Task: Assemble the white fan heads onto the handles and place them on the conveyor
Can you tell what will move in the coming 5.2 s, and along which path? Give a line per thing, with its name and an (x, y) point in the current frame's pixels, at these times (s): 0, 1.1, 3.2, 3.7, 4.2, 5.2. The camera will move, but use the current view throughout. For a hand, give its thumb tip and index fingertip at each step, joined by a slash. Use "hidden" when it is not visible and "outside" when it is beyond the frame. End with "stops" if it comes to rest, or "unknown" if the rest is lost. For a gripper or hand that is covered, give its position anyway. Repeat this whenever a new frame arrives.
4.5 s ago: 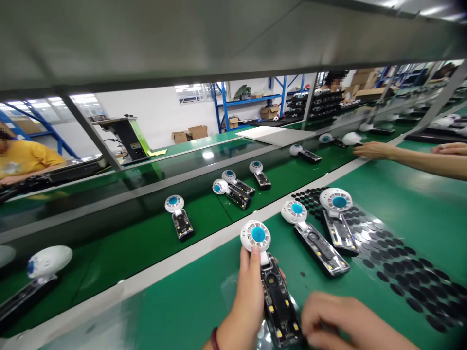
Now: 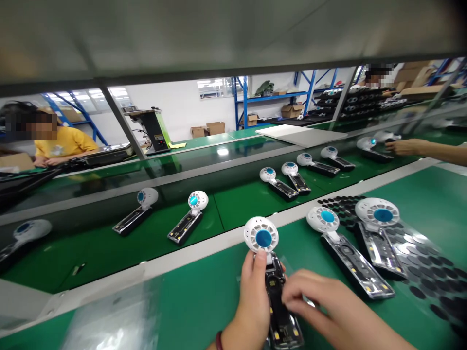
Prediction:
white-headed fan with black handle: (271, 277) (271, 273) hidden (315, 169) stops
white-headed fan with black handle: (295, 177) (295, 177) (307, 177) (297, 287) (298, 286) (294, 279)
left hand: (260, 246)/(272, 256) (264, 247)/(272, 249) (289, 162)/(293, 169) (283, 264)/(285, 262) (290, 270)/(287, 262) (288, 275)/(287, 262)

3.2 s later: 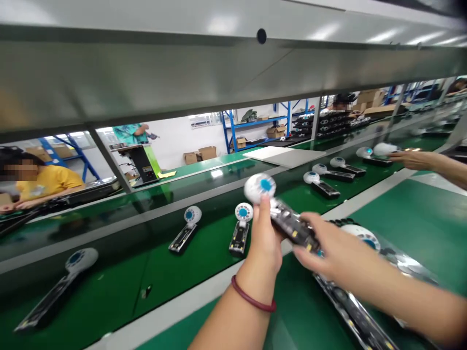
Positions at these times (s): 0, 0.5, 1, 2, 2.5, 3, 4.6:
white-headed fan with black handle: (281, 214) outside outside outside (278, 348) (251, 283) (232, 229)
white-headed fan with black handle: (242, 227) (242, 227) (242, 227) (242, 227) (242, 227) (292, 203) outside
left hand: (261, 199)/(271, 201) (267, 328)/(272, 321) (275, 337)/(276, 319) (275, 343)/(277, 319) outside/(278, 322) (247, 279)/(238, 260) (264, 314)/(274, 320)

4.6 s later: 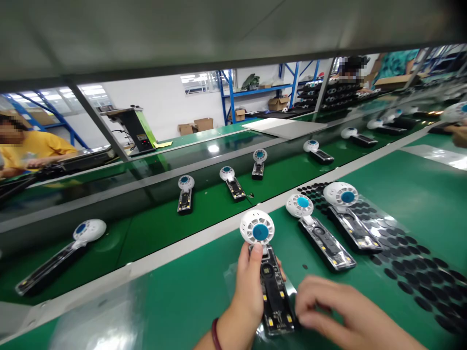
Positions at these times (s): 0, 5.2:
white-headed fan with black handle: (267, 269) (282, 159)
left hand: (258, 241)/(265, 247) (259, 255)/(261, 254)
right hand: (293, 299)/(299, 315) (305, 326)/outside

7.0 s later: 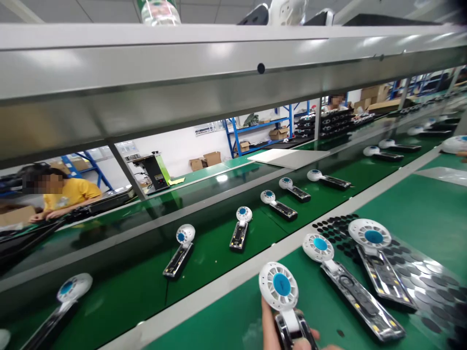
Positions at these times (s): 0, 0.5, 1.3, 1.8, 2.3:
white-headed fan with black handle: (289, 275) (289, 251) (270, 217) stops
white-headed fan with black handle: (241, 227) (241, 227) (250, 280) (278, 315) (285, 317)

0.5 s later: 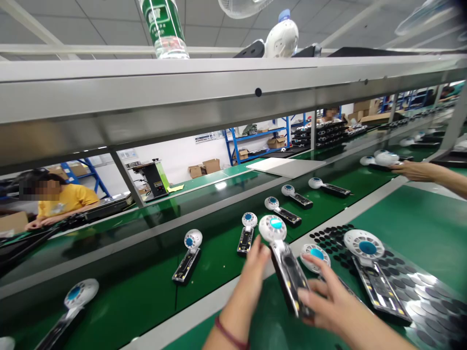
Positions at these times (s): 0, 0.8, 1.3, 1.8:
white-headed fan with black handle: (285, 262) (268, 229) stops
white-headed fan with black handle: (247, 233) (248, 294) (275, 330) (282, 332)
left hand: (268, 250)/(256, 238) (261, 300)/(259, 298) (268, 325)/(273, 320) (272, 327)/(270, 317)

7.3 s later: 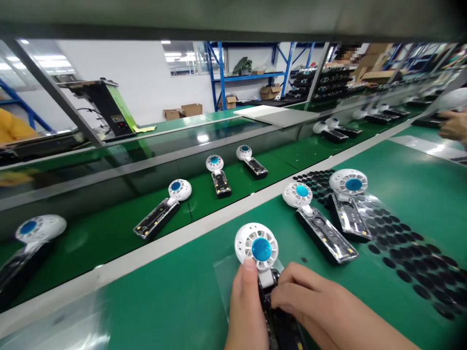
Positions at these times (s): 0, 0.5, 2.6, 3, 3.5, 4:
white-headed fan with black handle: (267, 282) (266, 278) (256, 141) stops
white-headed fan with black handle: (163, 208) (163, 208) (208, 202) (237, 246) (249, 258) (253, 260)
white-headed fan with black handle: (218, 175) (218, 175) (259, 154) (284, 216) (288, 228) (288, 228)
left hand: (254, 256)/(261, 255) (248, 257)/(258, 255) (209, 199)/(213, 205) (238, 234)/(241, 240) (244, 248)/(246, 245) (240, 252)/(244, 243)
right hand: (292, 313)/(269, 324) (288, 314)/(272, 328) (253, 167)/(255, 165) (299, 253)/(282, 239) unknown

